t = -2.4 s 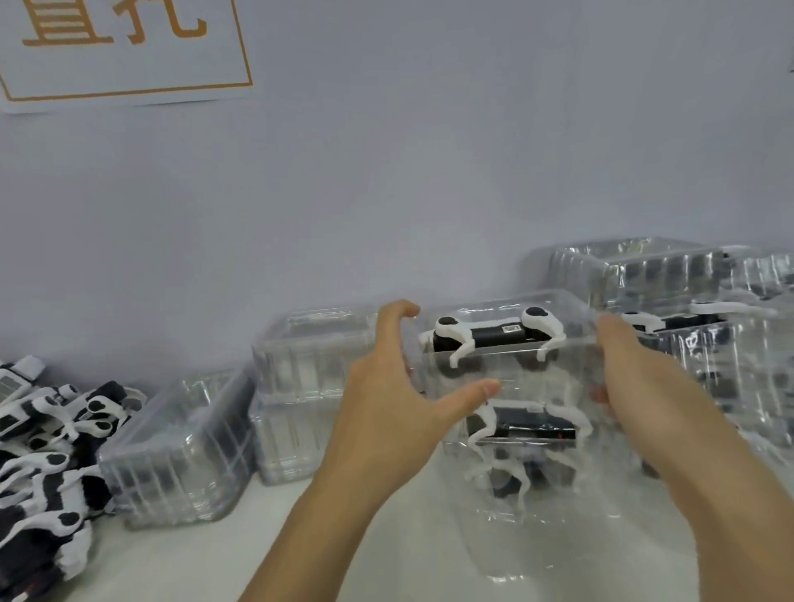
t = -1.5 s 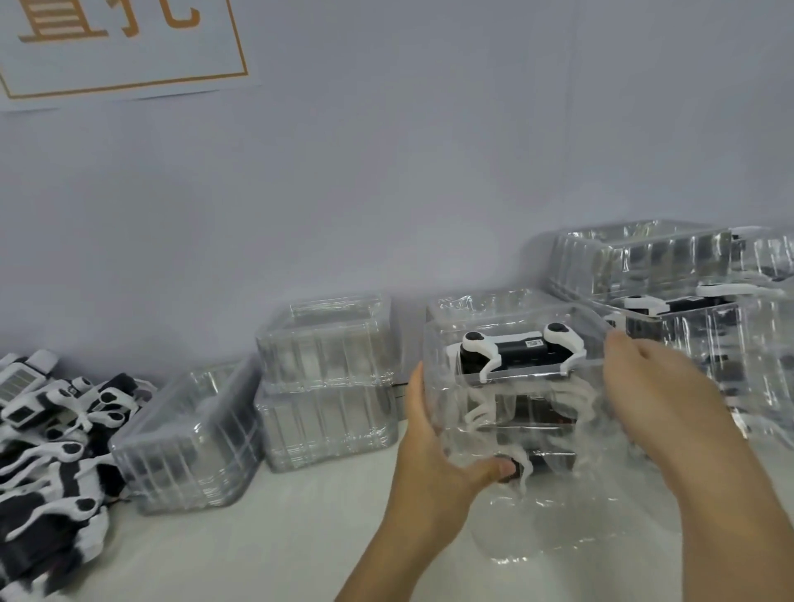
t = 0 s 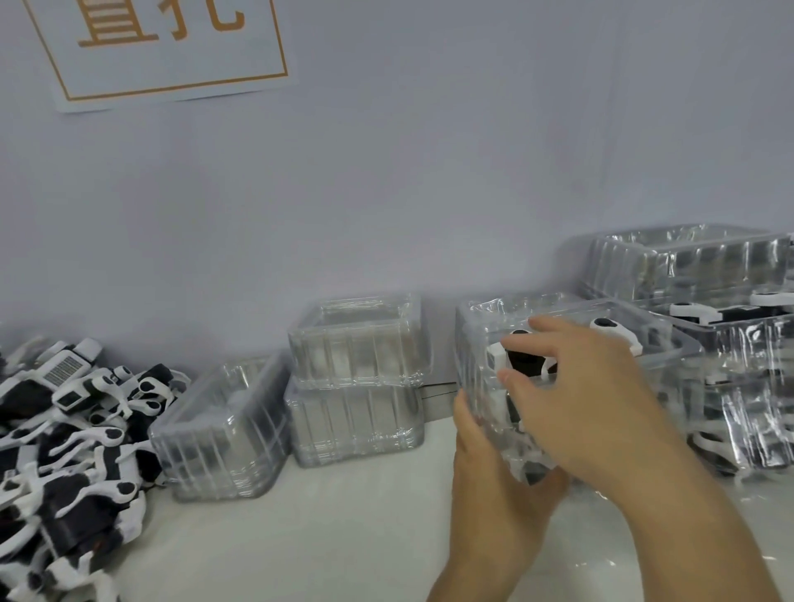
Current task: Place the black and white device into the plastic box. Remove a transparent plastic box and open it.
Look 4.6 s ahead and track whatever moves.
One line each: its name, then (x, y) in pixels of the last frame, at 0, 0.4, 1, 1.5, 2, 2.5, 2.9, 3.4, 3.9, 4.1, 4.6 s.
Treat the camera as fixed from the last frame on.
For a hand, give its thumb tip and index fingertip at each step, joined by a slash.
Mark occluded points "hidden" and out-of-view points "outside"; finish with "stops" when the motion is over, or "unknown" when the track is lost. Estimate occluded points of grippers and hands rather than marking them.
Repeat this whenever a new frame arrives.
stack of two clear boxes packed with devices: (595, 434) (623, 430) (574, 439) stops
nested stack of empty clear boxes: (360, 340) (360, 340) (360, 340) (365, 310) (204, 380) (192, 459) (190, 466) (208, 456) (258, 453) (272, 455) (337, 427)
single clear plastic box: hidden hidden hidden hidden hidden hidden hidden hidden (263, 450) (254, 444) (196, 446)
right hand: (503, 361)/(492, 339) (466, 358)/(455, 346) (389, 373)/(396, 314) (380, 399)/(396, 375) (309, 421)/(314, 408) (304, 431)/(284, 437) (303, 436)/(275, 447) (281, 424)/(270, 427) (319, 413)/(294, 424) (325, 411)/(302, 420) (399, 373)/(377, 376)

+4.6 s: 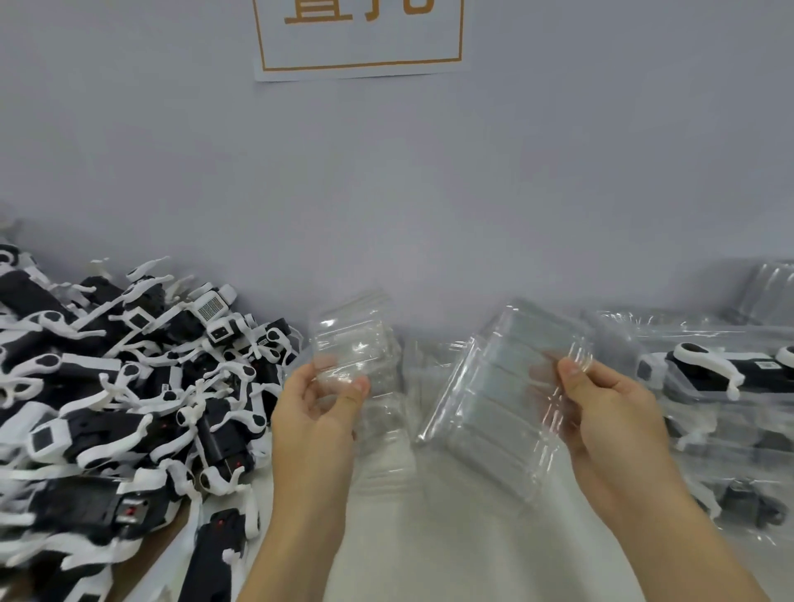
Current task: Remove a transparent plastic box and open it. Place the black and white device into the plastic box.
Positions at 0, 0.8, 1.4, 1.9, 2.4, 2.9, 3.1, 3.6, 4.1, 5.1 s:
nested stack of empty clear boxes: (506, 400) (455, 312) (451, 330) stops
single clear plastic box: (362, 391) (324, 379) (356, 363) (439, 382) (454, 449) (456, 448) (443, 456) (452, 498) (453, 507) (458, 547)
left hand: (359, 375)/(339, 353) (304, 369)/(302, 356) (356, 372)/(350, 350) (441, 420)/(478, 396) (497, 574)/(530, 530) (396, 432)/(362, 435) (378, 434)/(350, 445) (319, 449)/(284, 418) unknown
right hand: (555, 362)/(537, 360) (477, 340)/(476, 332) (464, 352)/(468, 374) (533, 397)/(512, 390) (513, 458)/(543, 439) (510, 475)/(511, 457) (506, 474)/(514, 452) (515, 495)/(527, 498) unknown

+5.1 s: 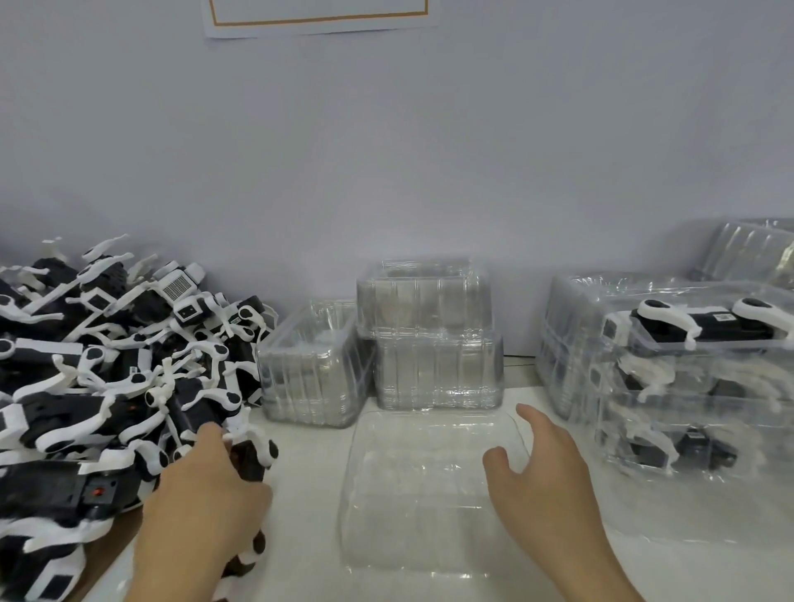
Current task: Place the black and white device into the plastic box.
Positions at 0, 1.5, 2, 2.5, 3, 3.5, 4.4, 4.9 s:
single clear plastic box: (432, 490) (432, 490) (432, 490) (432, 490) (426, 499) (422, 503) (418, 510) (418, 514)
black and white robot dog device: hidden (436, 382) (401, 383) (439, 405) (459, 409) (441, 445) (429, 458) (426, 472)

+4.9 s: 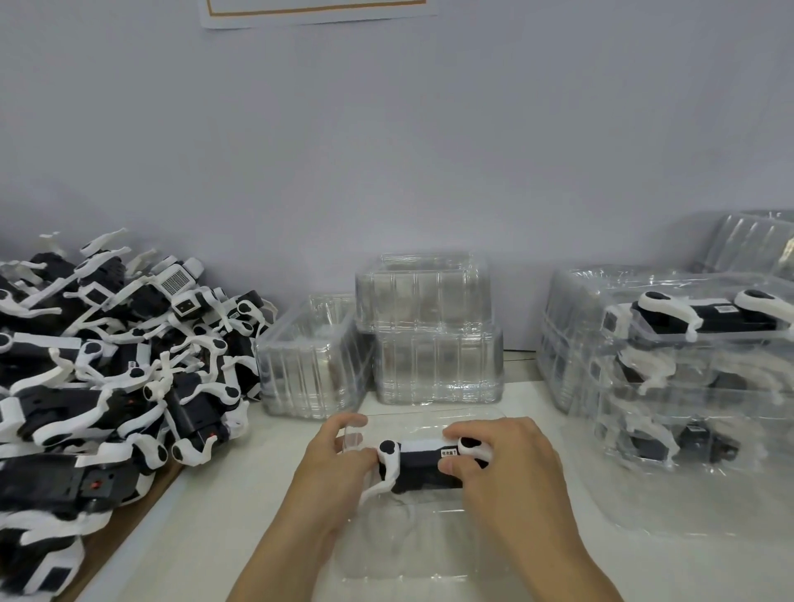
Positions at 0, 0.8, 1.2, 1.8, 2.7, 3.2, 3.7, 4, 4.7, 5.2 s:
single clear plastic box: (416, 506) (430, 494) (429, 495) (429, 494) (421, 492) (423, 492) (422, 491) (424, 491) (423, 491) (416, 487)
black and white robot dog device: (424, 464) (423, 460) (416, 463) (410, 460) (425, 454) (426, 454) (424, 453) (410, 459) (406, 460) (417, 453)
left hand: (375, 450)/(373, 413) (368, 448)/(373, 413) (375, 457)/(373, 416) (381, 424)/(369, 407) (380, 426)/(364, 404) (384, 426)/(365, 404) (382, 421)/(363, 404) (360, 413)/(369, 413) (364, 423)/(365, 404) (354, 429)/(357, 400)
right hand: (436, 458)/(433, 431) (376, 455)/(370, 470) (371, 462)/(375, 471) (391, 451)/(374, 420) (465, 423)/(458, 415) (469, 427)/(464, 433) (454, 415)/(445, 418) (384, 442)/(376, 443) (392, 453)/(386, 456) (456, 420)/(438, 393)

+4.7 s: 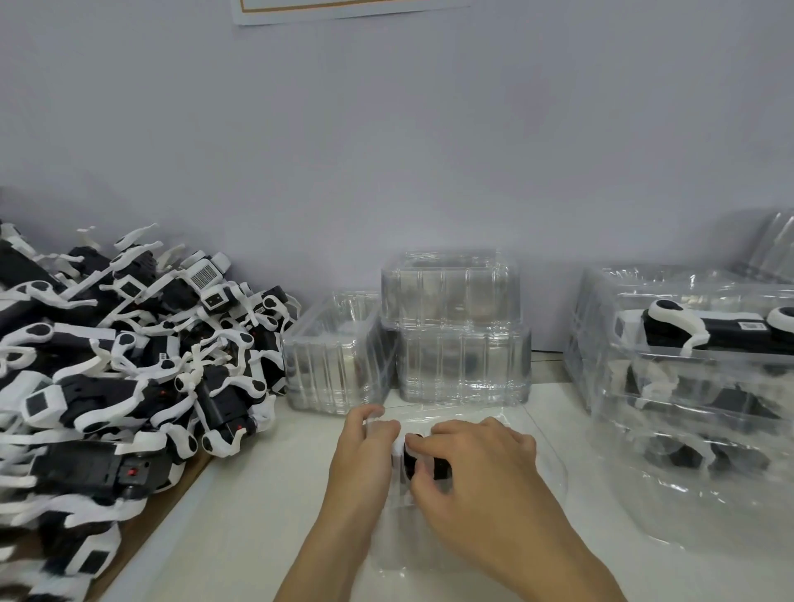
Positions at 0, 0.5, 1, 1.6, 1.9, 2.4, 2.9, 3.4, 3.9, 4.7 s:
single clear plastic box: (453, 492) (445, 488) (443, 488) (441, 492) (442, 493) (450, 490) (448, 491) (441, 393) (353, 335) (382, 350)
black and white robot dog device: (434, 459) (445, 453) (443, 453) (444, 456) (443, 455) (448, 457) (447, 457) (432, 380) (357, 331) (401, 340)
left hand: (391, 421)/(392, 402) (380, 426)/(384, 397) (379, 421)/(383, 397) (409, 423)/(381, 403) (408, 418)/(385, 393) (488, 499)/(458, 429) (486, 520)/(459, 428) (468, 462)/(436, 384) (333, 335)/(351, 332) (330, 347)/(400, 361)
right hand: (422, 452)/(414, 455) (485, 420)/(467, 392) (486, 430)/(475, 419) (479, 433)/(470, 427) (480, 429)/(470, 424) (481, 430)/(470, 421) (479, 426)/(468, 417) (521, 372)/(520, 336) (487, 377)/(474, 358) (422, 394)/(414, 368)

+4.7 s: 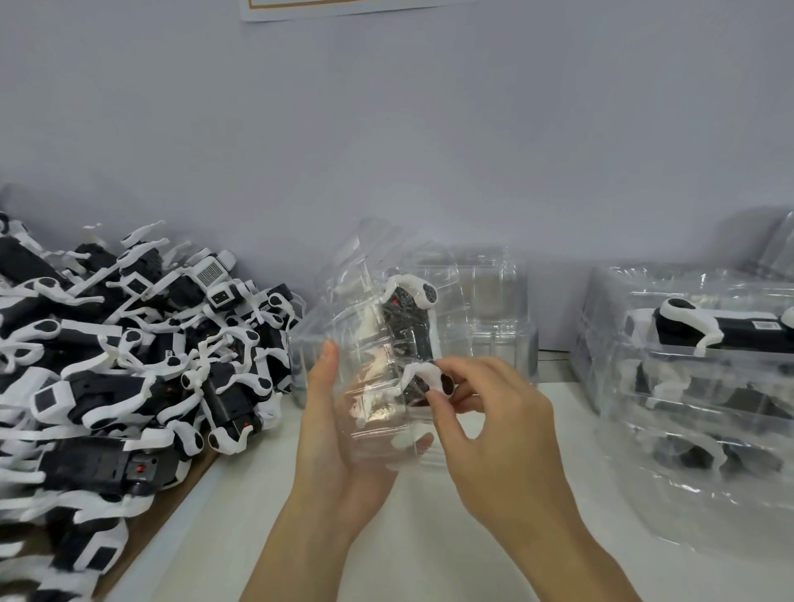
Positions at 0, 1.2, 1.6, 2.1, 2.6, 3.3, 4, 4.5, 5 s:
single clear plastic box: (391, 348) (444, 397) (438, 378) (450, 479) (462, 478) (494, 475) (540, 456) (575, 465) (619, 469)
black and white robot dog device: (409, 338) (455, 382) (413, 375) (446, 452) (462, 447) (497, 443) (537, 431) (577, 442) (628, 446)
left hand: (338, 345)/(408, 359) (427, 374)/(448, 367) (436, 399)/(413, 367) (492, 515)/(458, 431) (416, 406)/(411, 400) (429, 416)/(429, 403) (422, 397)/(459, 429) (388, 384)/(437, 422) (387, 391)/(430, 425)
right hand: (430, 392)/(423, 366) (495, 353)/(499, 342) (540, 348)/(535, 306) (461, 421)/(446, 383) (479, 420)/(470, 390) (536, 391)/(562, 350) (417, 413)/(398, 374) (452, 436)/(425, 408) (505, 432)/(474, 415)

